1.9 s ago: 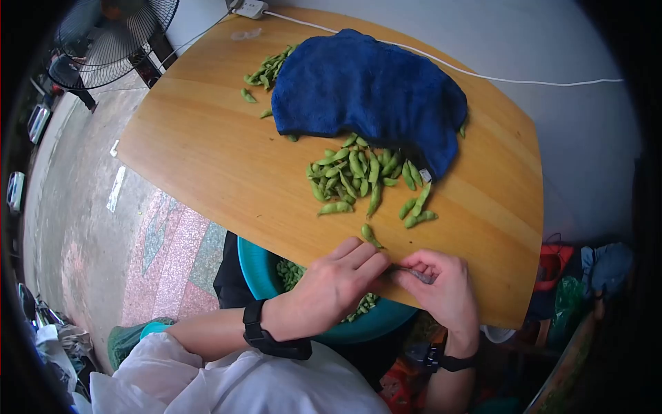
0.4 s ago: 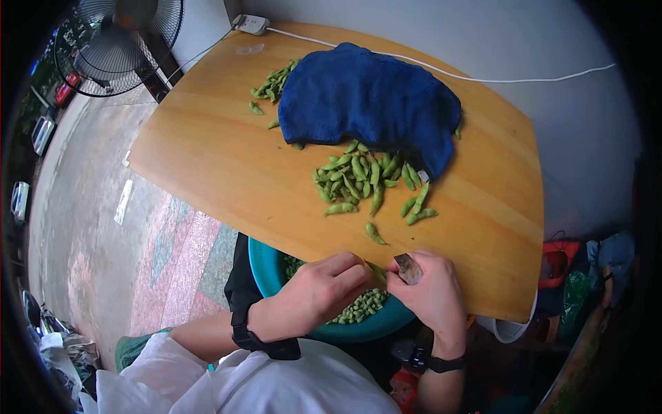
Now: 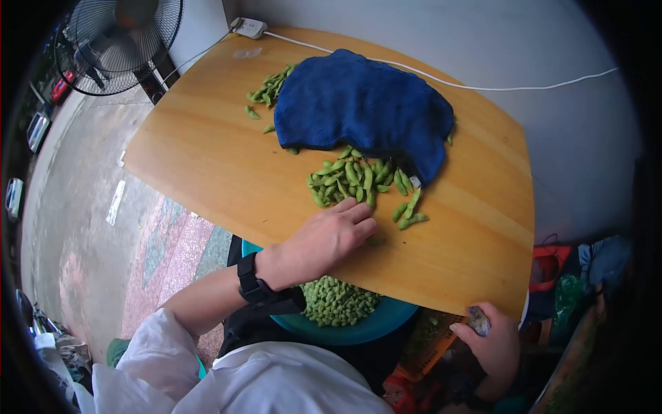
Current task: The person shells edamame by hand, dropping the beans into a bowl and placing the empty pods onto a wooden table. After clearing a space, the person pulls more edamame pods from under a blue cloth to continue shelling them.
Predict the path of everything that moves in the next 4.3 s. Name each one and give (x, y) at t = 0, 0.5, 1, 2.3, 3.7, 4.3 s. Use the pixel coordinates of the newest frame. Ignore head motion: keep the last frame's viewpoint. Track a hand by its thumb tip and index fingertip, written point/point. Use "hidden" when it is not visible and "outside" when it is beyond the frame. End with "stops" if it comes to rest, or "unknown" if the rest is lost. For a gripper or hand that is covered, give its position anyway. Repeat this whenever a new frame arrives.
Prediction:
small metal blade: (478, 321) (412, 268) (410, 261) (418, 273) (435, 287) (495, 334)
green edamame pod: (372, 239) (386, 262) (390, 263) (380, 273) (411, 284) hidden
left hand: (361, 244)/(367, 233) (370, 264)/(377, 255) (362, 270)/(382, 253) (375, 280)/(376, 271) (392, 282)/(410, 270) (398, 247)/(411, 234)
right hand: (460, 326)/(471, 313) (402, 265)/(406, 259) (399, 260)/(405, 257) (388, 275)/(390, 273) (400, 281)/(400, 278) (481, 343)/(492, 333)

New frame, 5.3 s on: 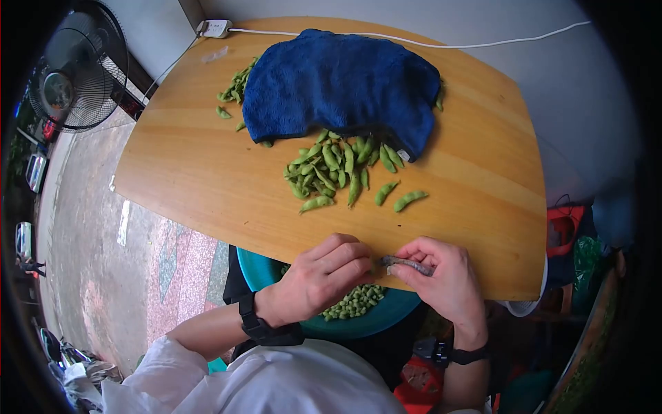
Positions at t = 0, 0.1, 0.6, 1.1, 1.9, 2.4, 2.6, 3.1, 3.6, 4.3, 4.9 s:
small metal blade: (408, 265) (405, 264) (399, 259) (395, 259) (391, 260) (417, 265) (417, 260) (402, 263) (404, 254) (418, 248) (415, 267)
long green edamame pod: (376, 269) (374, 268) (379, 265) (373, 268) (366, 269) (366, 247) (368, 243) (364, 239) (369, 230) (383, 236) (392, 249)
left hand: (366, 282)/(367, 266) (365, 280)/(367, 265) (365, 282)/(372, 265) (347, 287)/(361, 274) (355, 282)/(354, 268) (374, 253)/(372, 259) (370, 250)/(376, 244) (360, 235)/(369, 231) (363, 222)/(369, 228) (370, 221)/(389, 227) (371, 242)/(395, 235)
right hand: (394, 269)/(399, 258) (392, 269)/(398, 258) (392, 265)/(409, 260) (389, 269)/(406, 262) (372, 262)/(378, 251) (382, 255)/(390, 253) (375, 254)/(382, 246) (372, 255)/(373, 247) (376, 242)/(378, 240) (384, 239)/(388, 234) (385, 248)/(398, 250)

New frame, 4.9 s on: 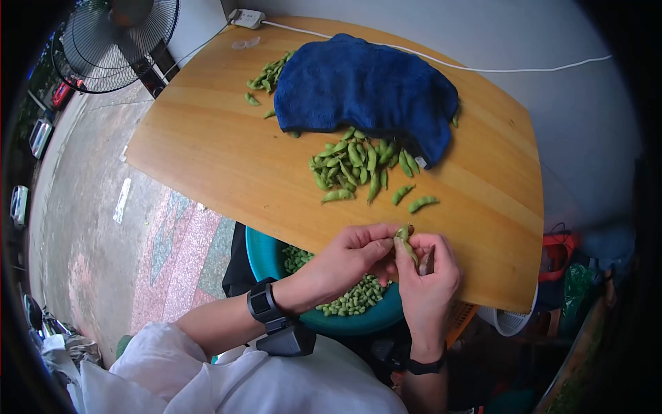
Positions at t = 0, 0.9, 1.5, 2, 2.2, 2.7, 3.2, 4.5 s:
small metal blade: (426, 263) (459, 272) (430, 250) (427, 247) (428, 244) (424, 250) (427, 257) (432, 263)
green edamame pod: (422, 204) (413, 231) (406, 250) (405, 251) (404, 251) (403, 252) (396, 254) (400, 244)
left hand: (388, 236)/(409, 233) (378, 261)/(402, 245) (395, 260)/(402, 241) (394, 261)/(406, 244) (393, 258)/(408, 244) (377, 269)/(397, 252) (390, 235)/(385, 229) (395, 236)/(402, 232)
right hand: (400, 243)/(412, 246) (448, 278)/(450, 262) (421, 251)/(424, 245) (419, 250)/(427, 248) (419, 250)/(431, 247) (418, 257)/(426, 252) (402, 249)/(405, 245) (395, 252)/(402, 247)

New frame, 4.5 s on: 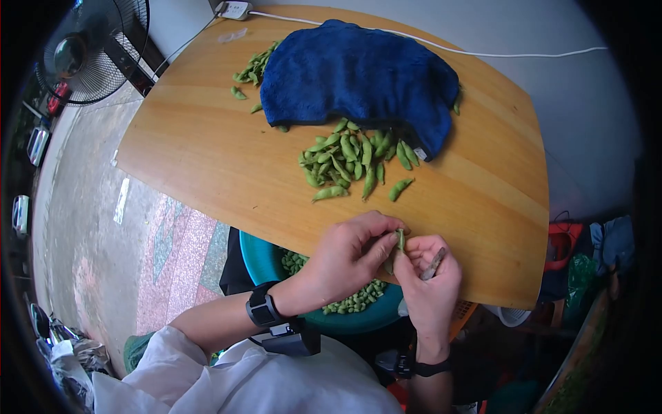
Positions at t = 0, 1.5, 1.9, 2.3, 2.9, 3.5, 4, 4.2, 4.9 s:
small metal blade: (433, 264) (484, 315) (492, 312) (432, 249) (416, 236) (414, 232) (426, 242) (414, 243) (426, 250)
green edamame pod: (399, 244) (450, 299) hidden hidden hidden hidden hidden hidden hidden
short green edamame pod: (400, 188) (400, 188) (412, 184) (405, 208) (395, 241) (392, 244) (389, 247) (387, 248) (382, 250)
left hand: (393, 237)/(401, 231) (360, 310)/(380, 297) (396, 204)/(400, 192) (378, 255)/(389, 239) (383, 251)/(394, 230) (381, 252)/(389, 241) (377, 251)/(383, 238) (382, 254)/(388, 239) (364, 282)/(371, 268)
right hand: (394, 253)/(401, 247) (453, 305)/(460, 291) (475, 314)/(489, 296) (421, 252)/(422, 238) (408, 239)/(417, 235) (407, 243)/(419, 237) (398, 252)/(409, 246) (395, 247)/(406, 243) (389, 256)/(393, 249)

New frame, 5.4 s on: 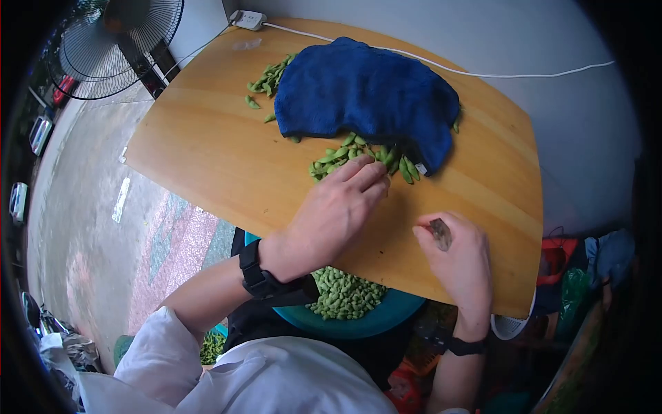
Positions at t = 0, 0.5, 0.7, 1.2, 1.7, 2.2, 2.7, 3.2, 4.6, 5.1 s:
small metal blade: (440, 233) (451, 260) (488, 310) (470, 321) (429, 274) (425, 267) (420, 261) (420, 257) (413, 268) (489, 325)
green edamame pod: hidden hidden hidden hidden hidden hidden (397, 264) hidden (395, 267) (458, 319)
left hand: (370, 199)/(385, 185) (394, 183)/(411, 160) (382, 209)/(401, 187) (406, 197)/(412, 190) (387, 208)/(397, 197) (369, 277)/(388, 260) (375, 276)/(387, 262) (384, 266)/(397, 251) (379, 263)/(387, 250) (350, 303)/(351, 293)
right hand: (420, 230)/(424, 223) (435, 262)/(442, 261) (472, 313)/(477, 311) (454, 322)/(463, 313) (423, 277)/(425, 260) (416, 267)/(419, 257) (409, 261)/(416, 257) (409, 260)/(419, 258) (393, 271)/(406, 266) (471, 327)/(475, 322)

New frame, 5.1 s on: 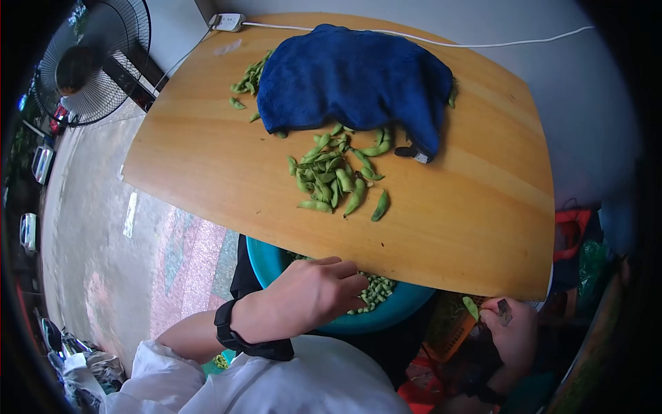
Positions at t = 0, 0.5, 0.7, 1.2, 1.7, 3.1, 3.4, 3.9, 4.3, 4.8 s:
small metal blade: (504, 312) (435, 249) (419, 245) (414, 241) (416, 243) (414, 245) (415, 244) (513, 308) (424, 248) (405, 234)
dark green edamame pod: (381, 205) (385, 247) (386, 250) (387, 246) (387, 247) (392, 248) hidden hidden hidden hidden
plump green edamame pod: (356, 197) (356, 197) (356, 197) (356, 197) (356, 197) (356, 197) (356, 197) (365, 211) (372, 222) (380, 238)
left hand: (351, 300)/(351, 290) (377, 245)/(379, 236) (377, 245)/(382, 232) (375, 248)/(377, 241) (376, 247)/(380, 239) (376, 255)/(376, 245) (373, 257)/(375, 243) (353, 215)/(362, 198) (367, 249)/(378, 230) (371, 251)/(378, 224)
right hand: (485, 315)/(489, 309) (427, 246)/(431, 234) (407, 244)/(412, 238) (403, 241)/(411, 240) (404, 242)/(413, 243) (402, 248)/(412, 243) (393, 249)/(403, 243) (497, 313)/(503, 305) (415, 246)/(416, 238) (391, 235)/(399, 230)

